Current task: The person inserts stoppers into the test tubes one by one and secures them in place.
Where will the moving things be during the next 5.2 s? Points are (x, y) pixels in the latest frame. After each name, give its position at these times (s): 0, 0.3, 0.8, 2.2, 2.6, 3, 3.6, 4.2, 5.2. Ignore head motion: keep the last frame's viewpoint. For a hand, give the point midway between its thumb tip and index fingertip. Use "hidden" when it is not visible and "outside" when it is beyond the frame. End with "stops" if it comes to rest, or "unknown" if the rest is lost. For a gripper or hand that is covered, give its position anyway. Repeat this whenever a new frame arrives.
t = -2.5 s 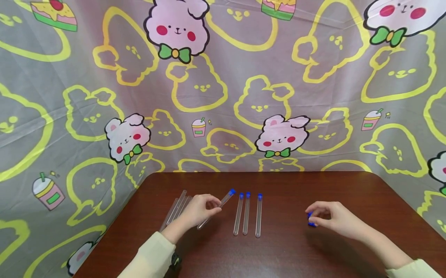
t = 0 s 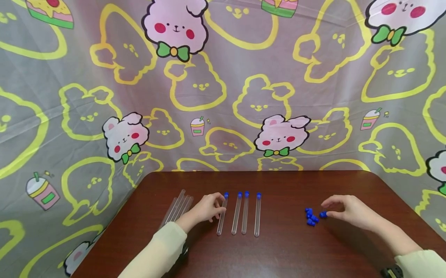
blue stopper: (323, 215) (322, 215) (323, 214) (324, 209) (321, 208) (316, 208) (311, 209) (308, 212) (308, 211)
left hand: (225, 207) (223, 208) (218, 209) (207, 214) (203, 212) (197, 209) (189, 208) (188, 213) (191, 214)
right hand: (324, 212) (323, 215) (321, 217) (324, 213) (320, 209) (315, 209) (310, 211) (308, 214) (307, 214)

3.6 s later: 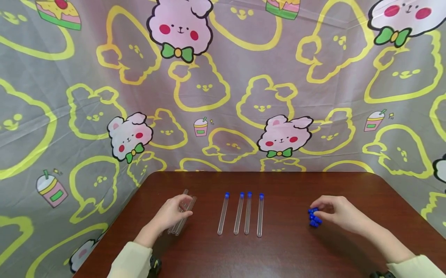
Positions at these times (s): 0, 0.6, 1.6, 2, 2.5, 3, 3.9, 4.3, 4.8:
clear test tube: (186, 215) (186, 216) (191, 216) (198, 215) (211, 214) (225, 209) (239, 206) (243, 208) (247, 209)
blue stopper: (314, 211) (311, 213) (311, 213) (307, 210) (299, 209) (291, 202) (278, 197) (272, 199) (268, 201)
left hand: (191, 208) (190, 213) (193, 214) (200, 214) (213, 216) (223, 213) (236, 211) (240, 212) (243, 213)
right hand: (313, 213) (311, 215) (310, 215) (305, 213) (298, 211) (290, 204) (278, 199) (272, 201) (267, 204)

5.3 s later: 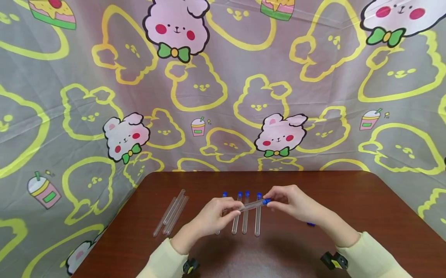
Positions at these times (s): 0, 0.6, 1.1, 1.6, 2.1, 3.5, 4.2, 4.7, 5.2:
clear test tube: (244, 208) (246, 206) (242, 206) (236, 207) (220, 207) (197, 213) (201, 215) (203, 215) (206, 215)
blue stopper: (267, 202) (268, 198) (264, 198) (256, 201) (239, 198) (215, 194) stops
left hand: (243, 212) (245, 211) (242, 211) (233, 211) (220, 209) (203, 210) (207, 209) (208, 209) (210, 208)
right hand: (266, 205) (265, 202) (263, 201) (272, 201) (285, 206) (304, 217) (308, 217) (315, 217) (315, 215)

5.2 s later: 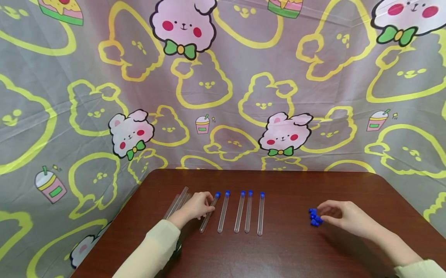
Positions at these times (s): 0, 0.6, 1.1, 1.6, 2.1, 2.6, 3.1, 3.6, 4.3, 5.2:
blue stopper: hidden hidden hidden (315, 222) (314, 222) (314, 218) (313, 214) (312, 213) (311, 217) (310, 220)
left hand: (214, 206) (215, 205) (212, 204) (204, 205) (197, 208) (193, 210) (190, 209) (186, 207) stops
right hand: (320, 215) (317, 218) (315, 222) (312, 225) (310, 225) (311, 220) (310, 216) (311, 216) (311, 220) (309, 223)

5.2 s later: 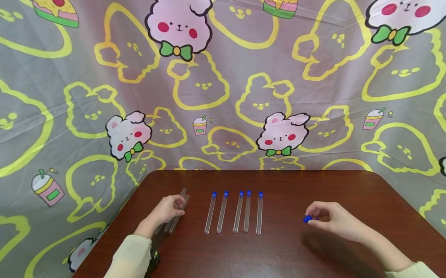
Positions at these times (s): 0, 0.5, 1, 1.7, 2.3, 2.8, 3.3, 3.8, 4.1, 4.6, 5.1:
clear test tube: (179, 214) (183, 214) (186, 212) (200, 205) (216, 205) (228, 205) (239, 205) (241, 207) (241, 208) stops
blue stopper: (307, 219) (307, 219) (308, 218) (305, 212) (299, 206) (290, 201) (279, 197) (273, 199) (271, 200) (268, 201) (267, 201)
left hand: (184, 209) (186, 212) (188, 211) (202, 206) (218, 207) (228, 208) (239, 209) (240, 210) (241, 211) (244, 213) (245, 212)
right hand: (307, 222) (307, 222) (308, 221) (304, 216) (298, 210) (289, 203) (278, 201) (272, 203) (270, 204) (266, 204) (265, 204)

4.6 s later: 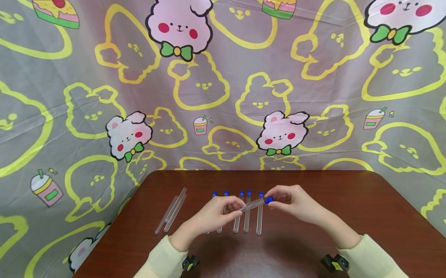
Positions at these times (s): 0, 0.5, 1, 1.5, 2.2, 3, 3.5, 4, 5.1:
clear test tube: (245, 208) (245, 207) (246, 209) (248, 207) (246, 212) (235, 216) (218, 214) (206, 211) (195, 209)
blue stopper: (268, 200) (267, 200) (268, 202) (269, 200) (267, 203) (254, 208) (234, 200) (222, 196) (211, 191)
left hand: (244, 212) (246, 211) (247, 212) (249, 210) (248, 215) (235, 218) (219, 215) (207, 213) (200, 205)
right hand: (266, 203) (265, 203) (265, 205) (266, 203) (265, 207) (272, 206) (282, 211) (294, 215) (306, 216)

